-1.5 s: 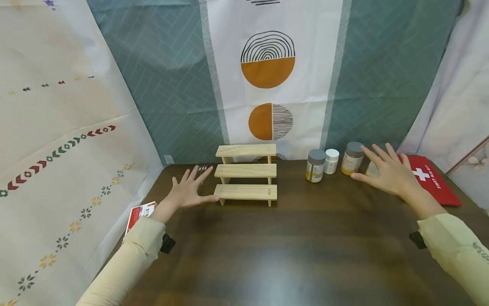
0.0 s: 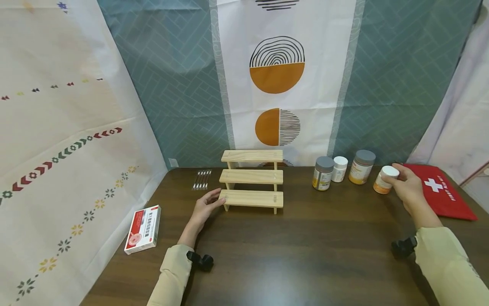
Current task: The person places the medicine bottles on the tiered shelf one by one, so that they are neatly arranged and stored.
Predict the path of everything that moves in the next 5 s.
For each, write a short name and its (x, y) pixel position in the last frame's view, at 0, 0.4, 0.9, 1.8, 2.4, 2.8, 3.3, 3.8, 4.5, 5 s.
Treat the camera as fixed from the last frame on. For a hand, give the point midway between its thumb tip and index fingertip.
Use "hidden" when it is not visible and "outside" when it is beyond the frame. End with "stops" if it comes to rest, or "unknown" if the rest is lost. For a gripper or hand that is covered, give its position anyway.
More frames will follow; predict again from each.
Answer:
small white bottle with orange label: (386, 179) (386, 179) (387, 177) (390, 158) (379, 149) (363, 139) (337, 133) (306, 132) (264, 132) (246, 142)
right hand: (388, 168) (388, 169) (389, 166) (393, 148) (381, 140) (363, 129) (337, 121) (307, 121) (264, 124) (244, 134)

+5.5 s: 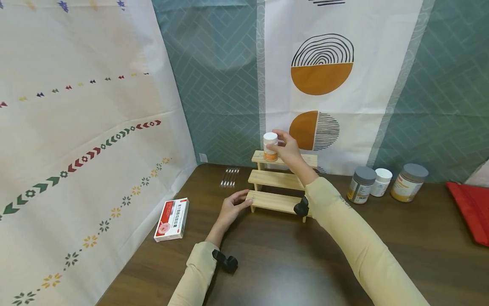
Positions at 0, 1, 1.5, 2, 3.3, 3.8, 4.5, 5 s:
right hand: (268, 138) (278, 136) (298, 138) (319, 145) (418, 145) (433, 155) (415, 160) (409, 166)

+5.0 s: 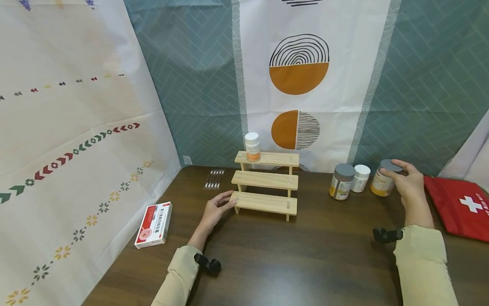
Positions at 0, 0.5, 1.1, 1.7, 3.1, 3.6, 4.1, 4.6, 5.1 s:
large gray-lidded bottle with orange and white label: (386, 178) (386, 177) (387, 179) (392, 173) (384, 156) (369, 151) (345, 147) (311, 146) (298, 147)
right hand: (385, 161) (383, 163) (388, 164) (390, 161) (388, 142) (375, 139) (349, 135) (313, 135) (299, 139)

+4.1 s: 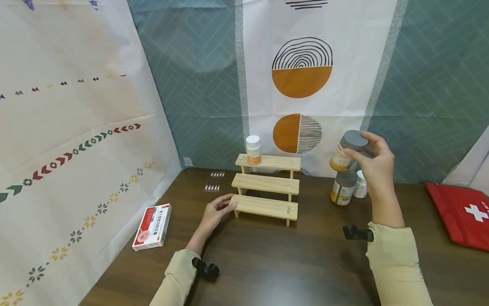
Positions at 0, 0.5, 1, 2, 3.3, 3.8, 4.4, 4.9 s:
large gray-lidded bottle with orange and white label: (348, 151) (313, 150) (300, 151) (291, 149) stops
right hand: (352, 139) (315, 139) (301, 142) (292, 139) (290, 139) (294, 137) (317, 137) (351, 144)

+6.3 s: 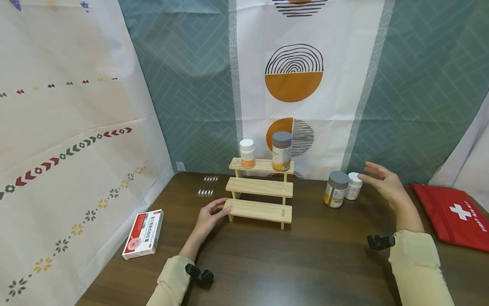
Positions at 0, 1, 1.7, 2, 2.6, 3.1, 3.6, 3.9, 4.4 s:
small white bottle with white label: (354, 186) (353, 186) (353, 186) (353, 186) (355, 184) (362, 177) (365, 166) (365, 160) (350, 159)
right hand: (361, 168) (355, 178) (352, 177) (353, 177) (355, 175) (362, 167) (368, 158) (369, 153) (353, 149)

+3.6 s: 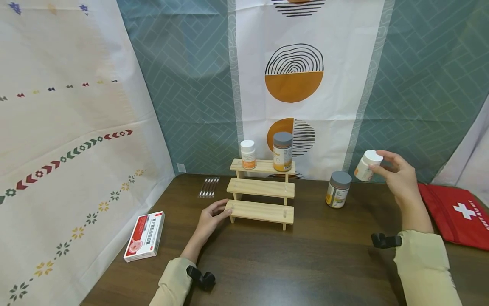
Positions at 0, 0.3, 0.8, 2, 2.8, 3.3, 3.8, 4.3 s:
small white bottle with white label: (368, 166) (367, 160) (352, 159) (288, 159) (254, 173) (247, 173) stops
right hand: (370, 158) (370, 152) (355, 149) (290, 151) (253, 167) (246, 168) (245, 171) (244, 172)

